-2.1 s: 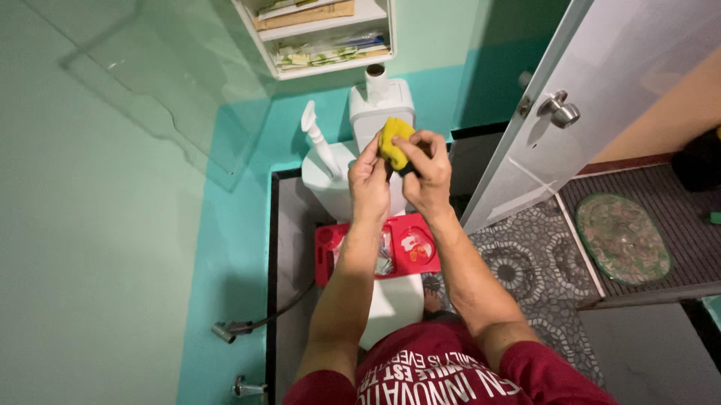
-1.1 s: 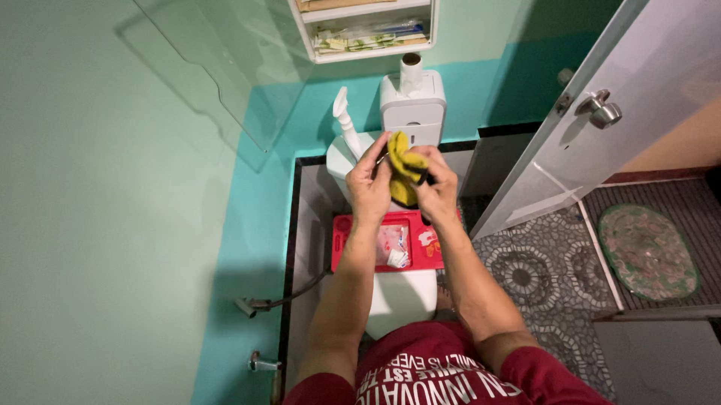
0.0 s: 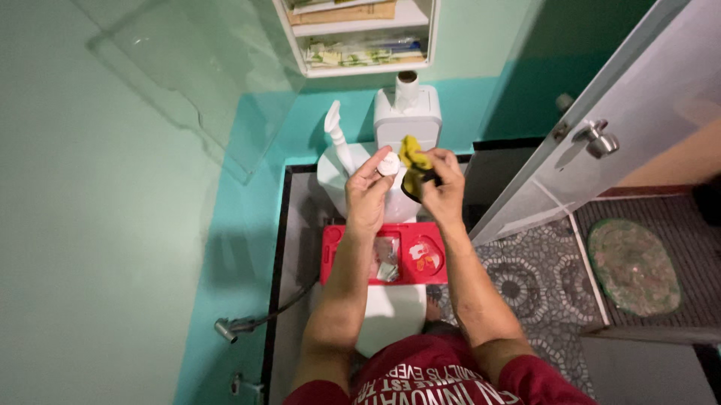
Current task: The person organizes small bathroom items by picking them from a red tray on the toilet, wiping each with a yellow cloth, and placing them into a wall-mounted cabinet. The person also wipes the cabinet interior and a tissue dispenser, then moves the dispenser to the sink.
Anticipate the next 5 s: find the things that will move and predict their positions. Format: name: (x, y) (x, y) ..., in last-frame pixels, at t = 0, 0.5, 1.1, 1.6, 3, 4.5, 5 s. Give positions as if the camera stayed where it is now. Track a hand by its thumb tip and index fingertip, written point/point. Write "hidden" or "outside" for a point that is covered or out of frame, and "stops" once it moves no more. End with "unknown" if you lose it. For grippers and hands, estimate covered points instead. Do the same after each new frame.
yellow cloth with black trim: (415, 166) (432, 109) (429, 88) (424, 65) (427, 228) (423, 280) (424, 270)
small round white soap: (389, 164) outside outside outside hidden hidden hidden
flat white packet with colorful logo: (386, 271) (386, 271) (386, 271) (386, 271) (386, 271) (403, 275) (395, 271)
left hand: (392, 178)/(387, 151) (401, 11)/outside outside outside (387, 249)/(381, 242) (397, 273)/(396, 275) (391, 266)/(386, 256)
right hand: (427, 174)/(419, 155) (433, 111)/(437, 96) (431, 84)/(434, 70) (427, 60)/(431, 46) (428, 225)/(431, 214) (424, 279)/(424, 270) (424, 267)/(425, 259)

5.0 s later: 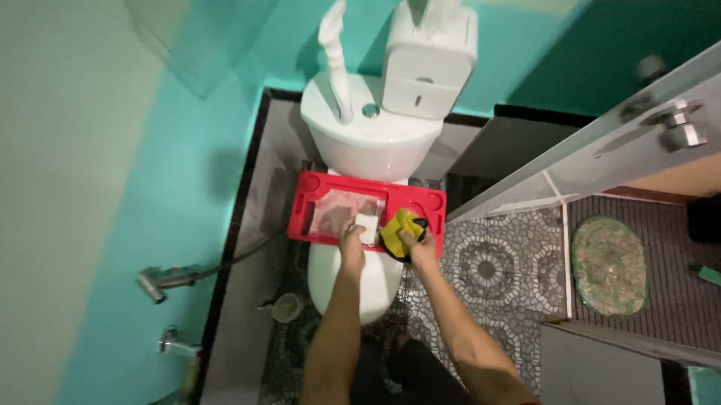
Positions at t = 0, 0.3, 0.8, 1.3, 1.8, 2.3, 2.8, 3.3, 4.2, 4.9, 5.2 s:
yellow cloth with black trim: (401, 233) (409, 191) (378, 152) (386, 130) (450, 120) (463, 127) (414, 138) (398, 142) (419, 169) (442, 141) (446, 117)
flat white packet with colorful logo: (366, 228) (364, 200) (374, 152) (399, 40) (417, 21) (429, 73) (425, 79) (421, 85) (413, 73) (422, 93) (405, 36)
left hand: (363, 222)/(358, 209) (367, 199)/(361, 180) (333, 154)/(367, 131) (328, 91)/(375, 57) (388, 86)/(383, 38) (389, 107)/(392, 69) (385, 102)/(426, 79) (341, 77)/(423, 58) (371, 63)/(399, 46) (397, 111)/(389, 84) (387, 61)/(366, 43)
right hand: (401, 230)/(404, 220) (412, 194)/(417, 177) (397, 190)/(381, 155) (409, 163)/(392, 132) (466, 119)/(468, 96) (477, 128)/(483, 106) (430, 158)/(430, 134) (411, 167)/(404, 139) (438, 151)/(423, 140) (446, 110)/(441, 106) (467, 77)/(451, 76)

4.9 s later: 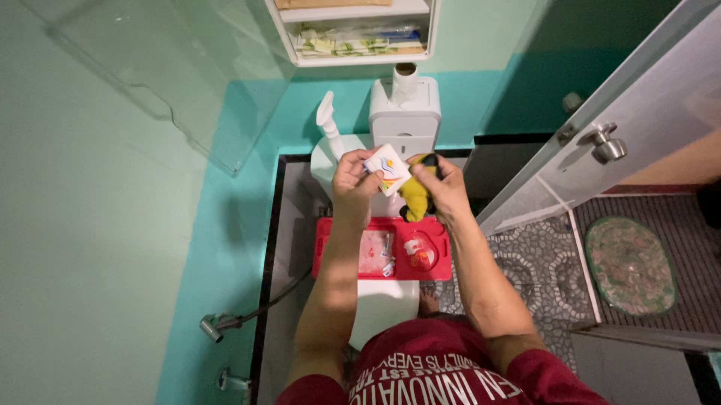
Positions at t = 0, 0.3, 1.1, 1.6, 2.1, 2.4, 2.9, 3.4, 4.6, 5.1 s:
yellow cloth with black trim: (418, 189) (418, 170) (426, 115) (423, 104) (424, 103) (427, 104) (433, 112) (420, 194) (419, 247) (421, 250)
flat white packet with colorful logo: (388, 169) (374, 130) (390, 3) outside outside stops
left hand: (380, 173)/(371, 155) (368, 137)/(351, 126) (386, 13)/(375, 15) outside/(383, 4) (414, 3)/(401, 0) outside/(404, 6) (417, 123)/(412, 106) (395, 198)/(394, 187) (400, 254)/(398, 242) (400, 249)/(394, 248)
right hand: (416, 167)/(413, 163) (427, 141)/(416, 140) (435, 84)/(423, 86) (431, 72)/(419, 74) (432, 71)/(421, 75) (435, 72)/(424, 76) (435, 99)/(440, 87) (416, 197)/(419, 184) (415, 246)/(416, 237) (417, 250)/(420, 241)

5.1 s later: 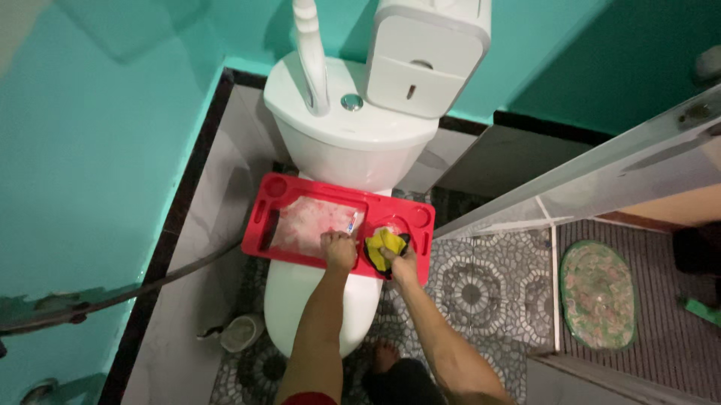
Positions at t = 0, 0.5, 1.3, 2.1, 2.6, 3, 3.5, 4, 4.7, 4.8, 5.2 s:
yellow cloth with black trim: (385, 247) (384, 222) (475, 122) (381, 41) outside outside (492, 26) outside (432, 129) (426, 161) (356, 225)
mini toothpaste tube: hidden (355, 228) (350, 76) (340, 52) (332, 33) (373, 9) outside outside (408, 4) (377, 42) (253, 157)
left hand: (356, 239)/(348, 236) (370, 226)/(369, 218) (348, 107)/(313, 59) (305, 173)/(302, 86) (346, 57)/outside outside outside outside (384, 4)/outside (347, 66)/(372, 39) (226, 137)/(253, 121)
right hand: (380, 246)/(387, 235) (383, 237)/(388, 217) (473, 125)/(470, 81) (397, 4)/outside outside outside outside/(470, 7) (500, 12)/outside (405, 118)/(404, 75) (385, 146)/(383, 108) (314, 201)/(318, 148)

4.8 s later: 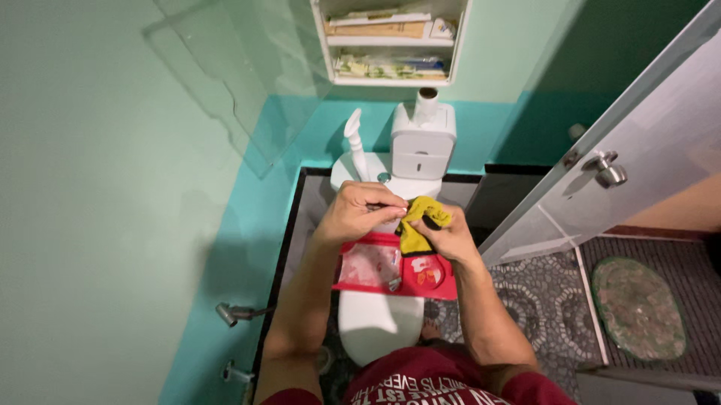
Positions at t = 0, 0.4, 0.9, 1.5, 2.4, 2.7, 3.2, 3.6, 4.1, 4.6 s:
yellow cloth with black trim: (422, 224) (403, 246) (386, 250) (410, 218) (433, 175) (455, 168) (463, 163) (466, 149) (466, 119) (467, 112)
mini toothpaste tube: (401, 207) (378, 233) (360, 242) (387, 210) (427, 165) (431, 171) (432, 161) (428, 71) outside outside
left hand: (396, 213)/(400, 206) (374, 229)/(378, 225) (355, 244)/(360, 238) (381, 223)/(381, 216) (413, 176)/(414, 171) (421, 182)/(421, 179) (423, 174)/(424, 171) (412, 90)/(410, 82) outside outside
right hand: (409, 221)/(406, 210) (390, 241)/(389, 226) (377, 246)/(376, 235) (401, 207)/(401, 197) (440, 169)/(434, 147) (453, 158)/(462, 140) (461, 154)/(468, 139) (465, 138)/(470, 125) (465, 109)/(466, 97) (466, 102)/(467, 92)

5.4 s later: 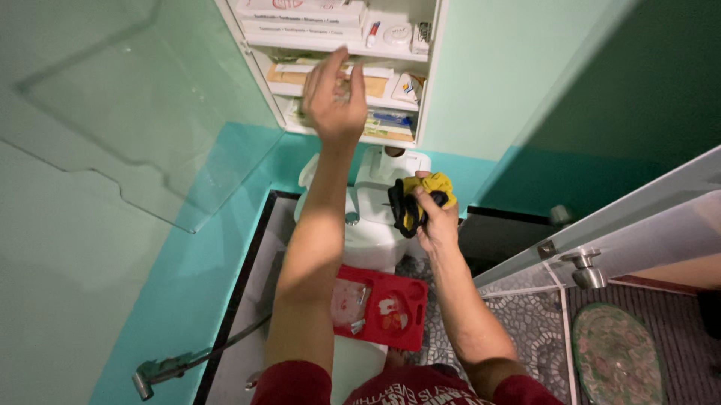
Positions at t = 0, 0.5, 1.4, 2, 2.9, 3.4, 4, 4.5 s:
yellow cloth with black trim: (419, 200) (421, 236) (397, 353) (388, 347) (382, 312) (342, 346) (340, 333) (311, 393)
mini toothpaste tube: (357, 324) hidden hidden hidden (367, 307) (335, 305) (279, 291) (313, 350)
left hand: (356, 65)/(345, 49) (352, 231)/(347, 223) (365, 343)/(364, 340) (376, 337)/(371, 330) (361, 318)/(360, 309) (329, 329)/(330, 312) (268, 321)/(269, 293) (301, 368)/(301, 353)
right hand: (419, 189)/(421, 175) (422, 223)/(424, 215) (394, 338)/(396, 334) (388, 334)/(389, 331) (374, 310)/(381, 292) (346, 351)/(334, 321) (330, 341)/(342, 300) (325, 390)/(323, 393)

